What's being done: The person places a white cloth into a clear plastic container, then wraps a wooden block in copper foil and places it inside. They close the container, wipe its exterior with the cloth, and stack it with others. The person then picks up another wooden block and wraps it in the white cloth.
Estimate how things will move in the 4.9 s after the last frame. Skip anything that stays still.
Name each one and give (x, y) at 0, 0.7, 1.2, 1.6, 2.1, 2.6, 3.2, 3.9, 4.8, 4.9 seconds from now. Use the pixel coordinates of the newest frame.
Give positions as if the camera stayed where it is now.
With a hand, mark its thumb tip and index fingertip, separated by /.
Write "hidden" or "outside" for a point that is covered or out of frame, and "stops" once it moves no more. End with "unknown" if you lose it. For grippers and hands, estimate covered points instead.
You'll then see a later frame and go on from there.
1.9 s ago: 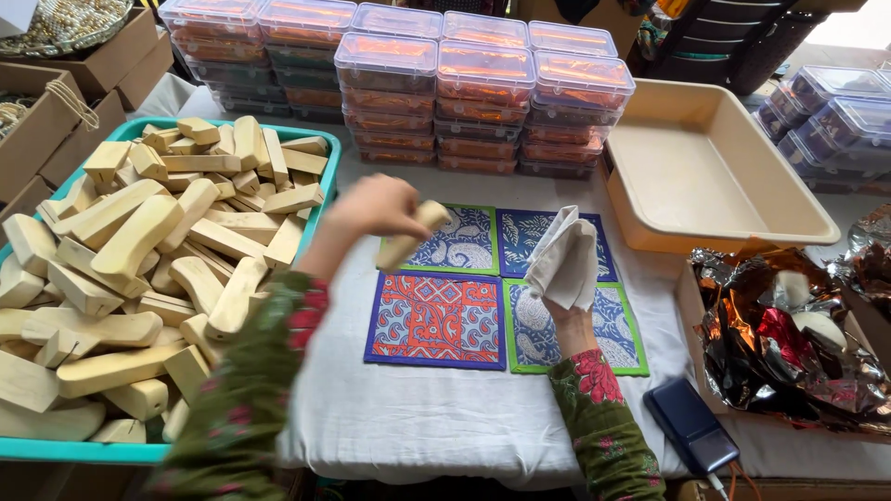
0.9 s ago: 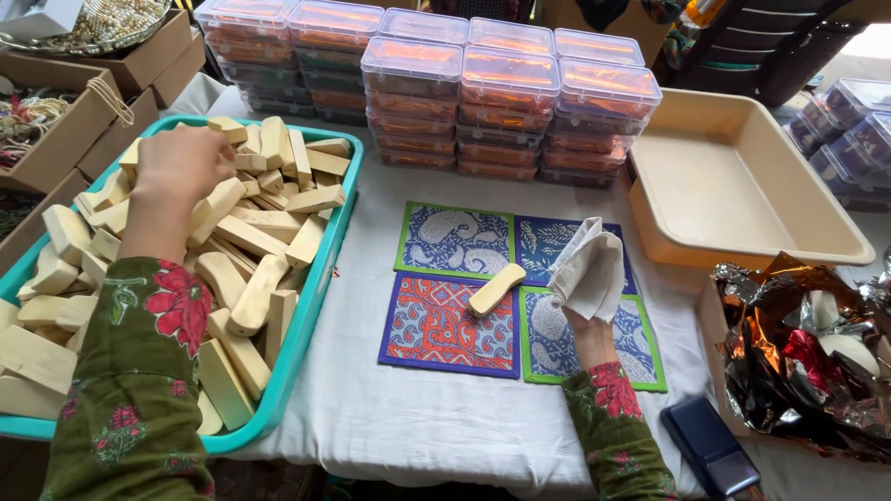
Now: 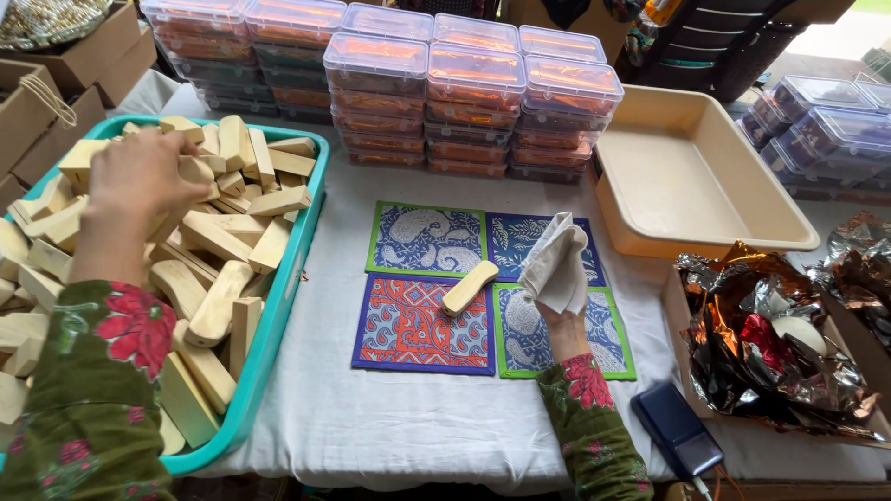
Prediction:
white cloth: (555, 264) (545, 255) (538, 254) (549, 251) (506, 280) (562, 257) (506, 282) (552, 262) (535, 258) (534, 257)
pale wooden block: (181, 195) (504, 229) (490, 227) (540, 264) (488, 241) (547, 282) (492, 244) (531, 285) (525, 274) (524, 272)
left hand: (211, 191)/(190, 154) (505, 240)/(506, 200) (484, 251)/(463, 227) (526, 302)/(527, 278) (497, 280)/(452, 224) (525, 298)/(532, 279) (498, 279)/(463, 226) (513, 289)/(506, 248) (525, 311)/(488, 237) (525, 310)/(487, 236)
right hand: (581, 245)/(562, 232) (578, 243)/(552, 223) (572, 245)/(548, 228) (565, 241)/(543, 230) (503, 253)/(497, 239) (568, 241)/(557, 236) (509, 251)/(494, 244) (560, 245)/(552, 241) (552, 245)/(524, 241) (551, 245)/(520, 239)

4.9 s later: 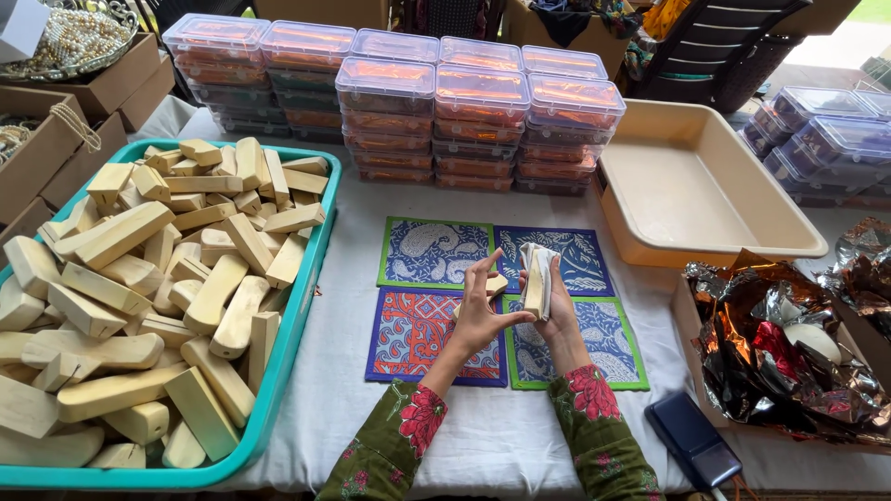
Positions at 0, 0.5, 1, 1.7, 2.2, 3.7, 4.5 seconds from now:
pale wooden block: (535, 284) (536, 284) (541, 284) (529, 288) (516, 294) (538, 283) (518, 283)
left hand: (537, 322)/(499, 249) (537, 322)/(507, 251) (533, 318)/(531, 296) (520, 290)/(508, 258) (516, 289)/(506, 261) (534, 319)/(526, 274) (498, 277)/(503, 264)
right hand: (560, 258)/(530, 253) (558, 258)/(541, 249) (567, 258)/(552, 256) (547, 263)/(532, 262) (535, 264)/(527, 274) (563, 259)/(546, 259) (550, 262)/(540, 268)

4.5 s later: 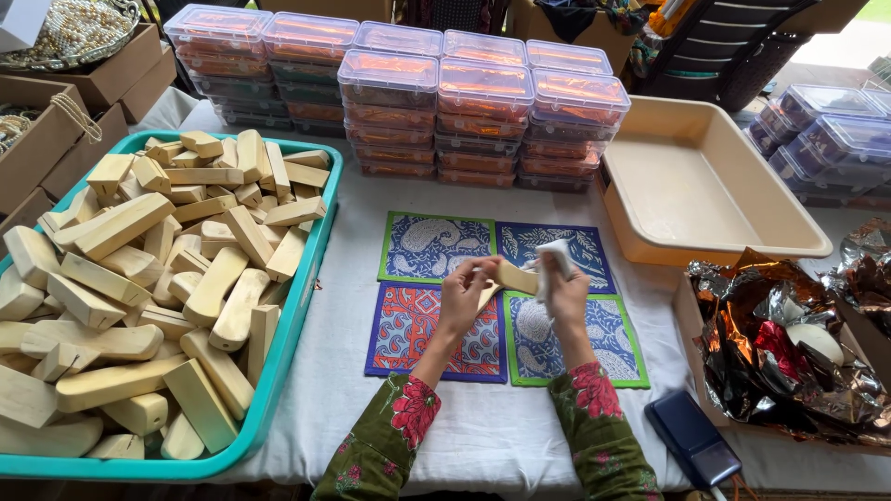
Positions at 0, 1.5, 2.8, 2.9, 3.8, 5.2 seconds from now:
white cloth: (553, 267) (528, 276) (541, 257) (541, 258) (524, 275) (540, 269)
pale wooden block: (483, 296) (470, 268) (529, 280) (528, 281) (505, 256) (520, 245)
pale wooden block: (515, 278) (514, 271) (488, 282) stops
left hand: (496, 272)/(501, 259) (480, 272)/(467, 254) (531, 313)/(512, 256) (531, 313)/(513, 257) (520, 293)/(498, 254) (518, 299)/(480, 250)
right hand: (548, 257)/(538, 263) (526, 265)/(528, 255) (543, 255)/(522, 251) (544, 255)/(524, 251) (527, 259)/(509, 257) (533, 259)/(529, 253)

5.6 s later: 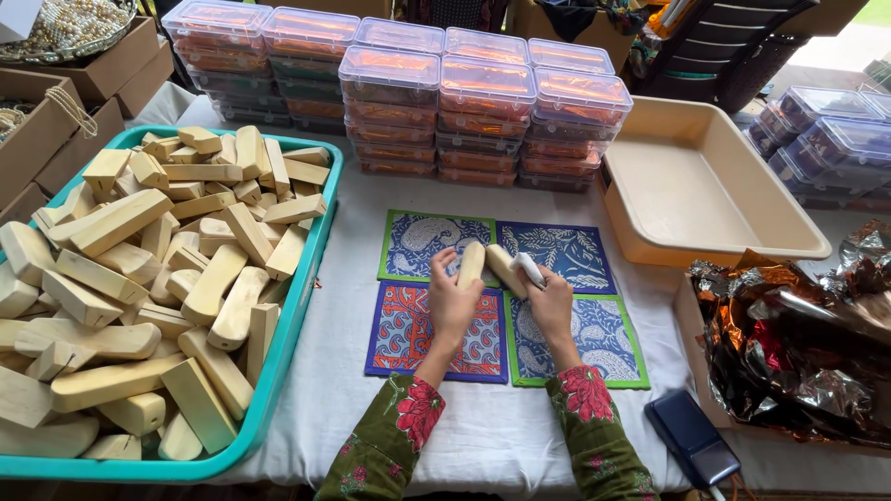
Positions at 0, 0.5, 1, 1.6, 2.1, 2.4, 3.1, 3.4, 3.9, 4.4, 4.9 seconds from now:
white cloth: (529, 270) (549, 262) (547, 264) (524, 264) (542, 267) (589, 264) (532, 274) (560, 268) (570, 261) (527, 275) (572, 267)
pale wooden block: (505, 270) (491, 285) stops
pale wooden block: (469, 267) (532, 280) (533, 278) (513, 293) (499, 274) (556, 290) (500, 260) (528, 270) (551, 294) (503, 255) (542, 290)
left hand: (479, 281)/(451, 249) (540, 316)/(522, 269) (532, 310)/(502, 256) (509, 283)/(498, 253) (490, 269)/(468, 258) (538, 306)/(539, 283) (517, 293)/(461, 235) (499, 272)/(499, 255) (540, 329)/(540, 292) (512, 295)/(474, 238) (519, 299)/(516, 284)
right hand: (520, 270)/(525, 264) (556, 256)/(542, 247) (551, 256)/(529, 257) (521, 266)/(507, 273) (537, 260)/(528, 249) (586, 254)/(573, 250) (523, 266)/(512, 260) (556, 257)/(546, 257) (568, 257)/(552, 251) (518, 268)/(504, 267) (563, 257)/(554, 258)

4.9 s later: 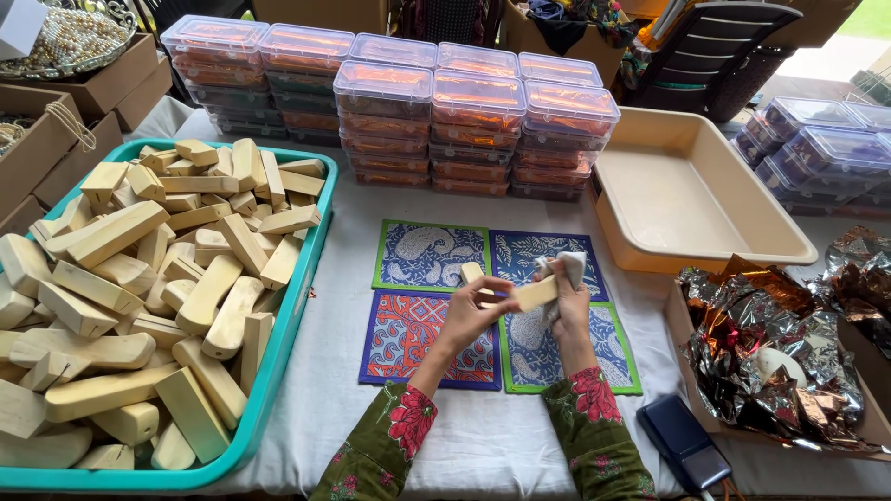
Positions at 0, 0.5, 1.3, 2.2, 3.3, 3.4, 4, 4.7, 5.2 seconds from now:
white cloth: (565, 273) (522, 280) (538, 268) (539, 268) (514, 281) (524, 272) (541, 259) (518, 270) (498, 284)
pale wooden block: (477, 283) (477, 287) (459, 265) (525, 278) (484, 278) (493, 278) (531, 284) (491, 270) (467, 278)
pale wooden block: (535, 294) (512, 260) (506, 287) (506, 287) (506, 287) (506, 287) (506, 287) (500, 274) (497, 265)
left hand: (513, 305)/(511, 289) (508, 301)/(478, 256) (461, 276)/(436, 255) (527, 313)/(495, 260) (479, 270)/(459, 241) (471, 267)/(466, 247) (538, 325)/(507, 256) (484, 272)/(472, 257) (457, 262)/(450, 253)
right hand: (557, 263)/(548, 263) (519, 269)/(505, 267) (537, 269)/(533, 263) (545, 262)/(517, 256) (512, 278)/(502, 274) (522, 273)/(513, 270) (548, 263)/(529, 259) (518, 266)/(509, 262) (502, 289)/(509, 260)

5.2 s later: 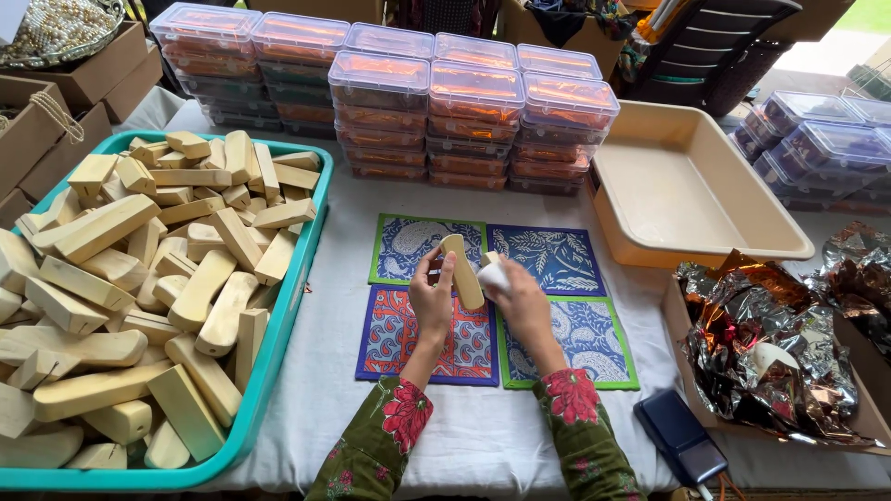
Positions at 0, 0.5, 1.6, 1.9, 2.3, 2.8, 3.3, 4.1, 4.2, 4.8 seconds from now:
white cloth: (494, 278) (531, 264) (532, 261) (506, 273) (531, 267) (551, 259) (518, 273) (523, 271) (523, 271) (564, 263)
pale wooden block: (462, 273) (483, 299) (482, 307) stops
pale wooden block: (493, 260) (511, 259) (520, 275) (485, 255) (502, 276) (531, 290) (498, 259) (495, 278) (495, 280) (541, 295)
left hand: (452, 256)/(446, 247) (483, 281)/(468, 263) (520, 309)/(499, 267) (499, 294)/(462, 243) (471, 267)/(479, 257) (531, 328)/(508, 263) (511, 301)/(472, 248) (479, 272)/(465, 247) (475, 269)/(472, 250) (526, 316)/(528, 300)
right hand: (498, 284)/(505, 254) (524, 262)/(525, 255) (530, 263)/(509, 262) (500, 272)/(491, 266) (529, 265)/(523, 263) (552, 259)/(531, 256) (511, 268)/(501, 263) (518, 270)/(510, 270) (517, 269)/(511, 268) (561, 259)/(545, 255)

